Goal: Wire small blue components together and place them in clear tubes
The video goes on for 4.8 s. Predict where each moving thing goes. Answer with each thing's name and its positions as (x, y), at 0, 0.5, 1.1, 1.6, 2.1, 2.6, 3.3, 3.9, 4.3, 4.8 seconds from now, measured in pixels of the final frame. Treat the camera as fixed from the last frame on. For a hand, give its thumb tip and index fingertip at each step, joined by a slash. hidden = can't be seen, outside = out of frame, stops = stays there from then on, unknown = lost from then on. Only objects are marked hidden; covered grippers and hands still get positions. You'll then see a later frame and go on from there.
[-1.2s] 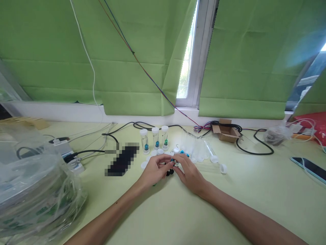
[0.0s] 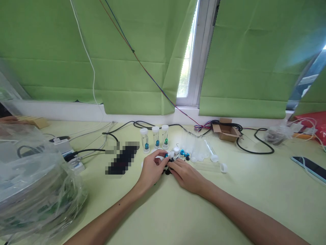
small blue bell-like component with wire: (166, 155) (166, 155) (165, 155) (165, 155) (165, 155) (165, 157) (166, 158) (172, 162) (173, 165) (173, 166)
left hand: (169, 157)/(168, 155) (170, 156)/(169, 155) (170, 156)/(168, 154) (169, 156)/(168, 154) (168, 157)/(167, 154) (168, 159)/(168, 157) (168, 160)/(170, 159) (173, 164)/(178, 160) (174, 167)/(178, 162) (174, 168)/(179, 164)
right hand: (173, 170)/(165, 169) (176, 171)/(165, 171) (175, 172)/(163, 174) (173, 170)/(166, 175) (181, 162)/(170, 161) (184, 164)/(175, 160) (180, 167)/(173, 164) (183, 162)/(177, 156) (184, 159)/(178, 151) (185, 159)/(178, 150)

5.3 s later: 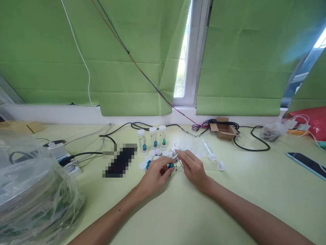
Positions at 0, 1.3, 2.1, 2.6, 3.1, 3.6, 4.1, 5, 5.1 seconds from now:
small blue bell-like component with wire: (171, 165) (162, 155) stops
left hand: (172, 167)/(176, 164) (166, 156)/(165, 153) stops
right hand: (183, 158)/(174, 150) (182, 161)/(173, 154) (179, 161)/(173, 157) (168, 178)/(166, 179) (165, 174)/(162, 176) (164, 175)/(163, 177) (165, 175)/(162, 174) (167, 172)/(162, 173) (167, 172)/(162, 173)

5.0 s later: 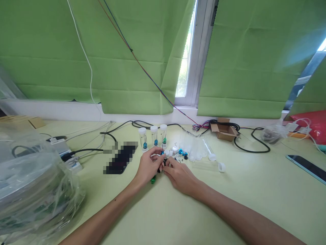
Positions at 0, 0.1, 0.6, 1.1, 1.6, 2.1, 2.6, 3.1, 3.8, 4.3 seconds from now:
small blue bell-like component with wire: (163, 153) (163, 153) (163, 153) (163, 154) (165, 156) (170, 160) (171, 162) stops
left hand: (168, 154)/(164, 152) (168, 154)/(165, 152) (168, 155)/(165, 152) (168, 155)/(165, 153) (171, 157)/(168, 156) (176, 163)/(175, 162) (172, 158)/(176, 160) (172, 158)/(174, 163) (173, 158)/(177, 163) (174, 158)/(176, 163)
right hand: (167, 171)/(162, 172) (167, 171)/(162, 171) (166, 170)/(163, 173) (166, 169)/(165, 172) (172, 161)/(170, 165) (173, 159)/(172, 162) (173, 157)/(173, 160) (170, 157)/(173, 160) stops

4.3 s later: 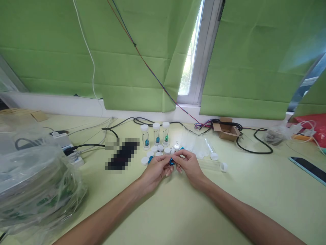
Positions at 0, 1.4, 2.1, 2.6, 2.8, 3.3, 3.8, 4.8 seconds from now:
small blue bell-like component with wire: (172, 162) (171, 163) (172, 162) (171, 162) (171, 161) (167, 157) (168, 158) (169, 159)
left hand: (176, 156)/(178, 161) (176, 158)/(180, 161) (176, 159)/(177, 161) (176, 158)/(178, 162) (175, 157)/(176, 161) (170, 153)/(172, 155) (171, 153)/(172, 157) (172, 154)/(173, 158)
right hand: (171, 156)/(175, 159) (172, 156)/(175, 160) (172, 157)/(174, 158) (173, 156)/(174, 156) (177, 151)/(176, 155) (183, 158)/(176, 156) (180, 161)/(177, 164) (180, 156)/(177, 158)

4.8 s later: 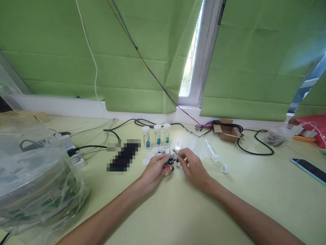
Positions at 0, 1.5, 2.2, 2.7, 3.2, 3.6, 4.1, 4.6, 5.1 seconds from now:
small blue bell-like component with wire: (171, 161) (175, 167) (174, 167) (174, 167) (174, 167) (173, 166) (172, 163) (171, 158) (171, 156)
left hand: (174, 155)/(174, 159) (179, 160)/(178, 167) (178, 159)/(178, 167) (179, 159)/(178, 169) (178, 157)/(178, 168) (178, 157)/(177, 167) (175, 156)/(175, 163) (178, 156)/(174, 158) (178, 157)/(175, 158)
right hand: (181, 157)/(179, 159) (181, 153)/(184, 157) (180, 154)/(183, 158) (179, 155)/(182, 156) (180, 156)/(177, 154) (180, 157)/(180, 157) (181, 154)/(183, 156) (184, 151)/(184, 151) (184, 151)/(184, 150)

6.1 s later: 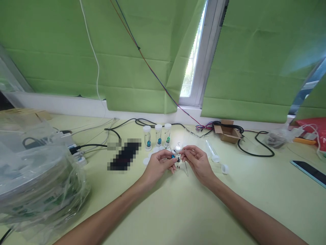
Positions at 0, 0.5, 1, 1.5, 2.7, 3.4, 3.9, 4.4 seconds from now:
right hand: (186, 151)/(185, 150) (186, 151)/(185, 149) (187, 150)/(187, 150) (187, 150)/(187, 151) (185, 151)/(184, 154) (183, 152)/(183, 154) (183, 152)/(184, 155) (184, 153)/(185, 157)

